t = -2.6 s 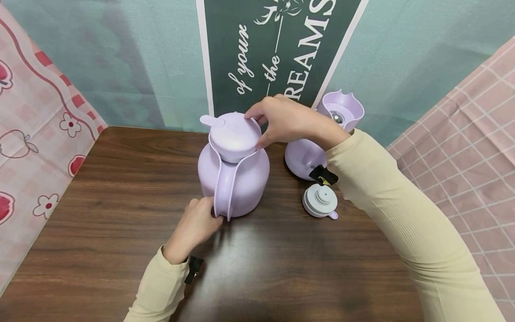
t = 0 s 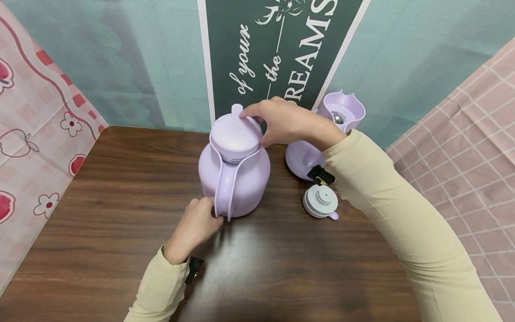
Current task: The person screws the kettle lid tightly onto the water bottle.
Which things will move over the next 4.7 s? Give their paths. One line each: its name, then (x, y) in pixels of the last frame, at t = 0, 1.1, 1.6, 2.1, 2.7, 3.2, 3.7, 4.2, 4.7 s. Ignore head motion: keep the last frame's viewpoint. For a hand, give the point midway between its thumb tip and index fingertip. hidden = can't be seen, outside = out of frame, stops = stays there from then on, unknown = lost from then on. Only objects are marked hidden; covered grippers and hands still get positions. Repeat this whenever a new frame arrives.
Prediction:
right hand: (256, 128) (263, 126) (260, 126) (265, 130) (272, 137) (257, 126) (259, 132) (268, 131) (262, 125)

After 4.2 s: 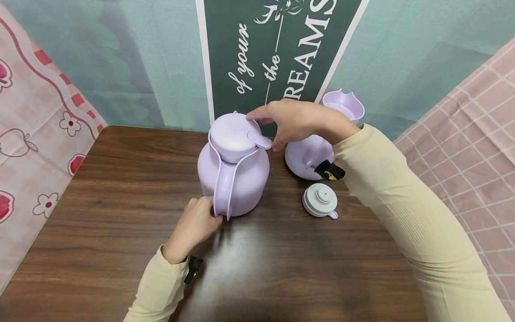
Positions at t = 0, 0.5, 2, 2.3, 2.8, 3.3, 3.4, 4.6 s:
right hand: (267, 131) (261, 125) (257, 129) (255, 129) (257, 131) stops

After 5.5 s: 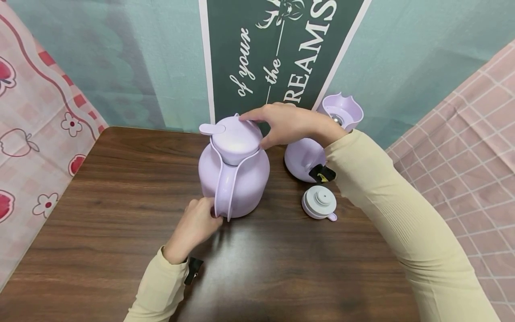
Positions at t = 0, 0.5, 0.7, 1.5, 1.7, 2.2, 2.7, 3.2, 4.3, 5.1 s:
right hand: (255, 131) (259, 134) (263, 134) (256, 130) (257, 132) (261, 133) (258, 131) (259, 133) (269, 129) (267, 134)

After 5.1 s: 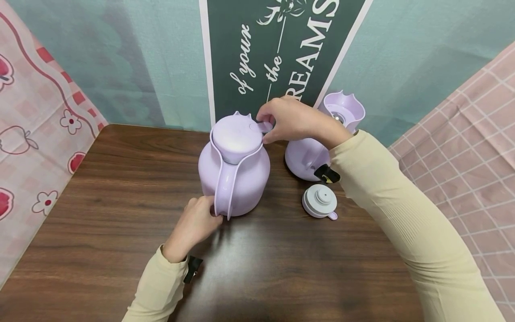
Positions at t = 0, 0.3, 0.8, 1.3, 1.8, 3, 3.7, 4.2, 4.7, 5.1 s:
right hand: (268, 133) (270, 138) (271, 143) (270, 148) (275, 139) (260, 132) stops

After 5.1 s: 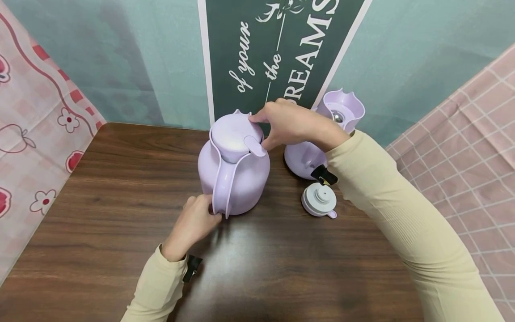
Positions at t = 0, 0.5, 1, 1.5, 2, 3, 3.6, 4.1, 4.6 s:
right hand: (261, 131) (261, 133) (261, 132) (261, 132) (263, 140) (261, 141) (270, 152) (269, 161) (264, 161)

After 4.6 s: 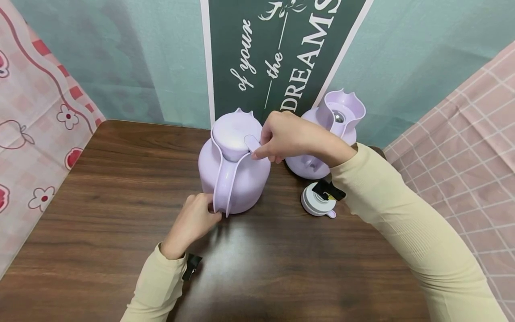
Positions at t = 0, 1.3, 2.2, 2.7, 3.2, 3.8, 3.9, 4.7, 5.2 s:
right hand: (267, 158) (260, 154) (257, 154) (257, 154) (256, 155) (257, 156) (257, 157) (265, 164) (288, 176)

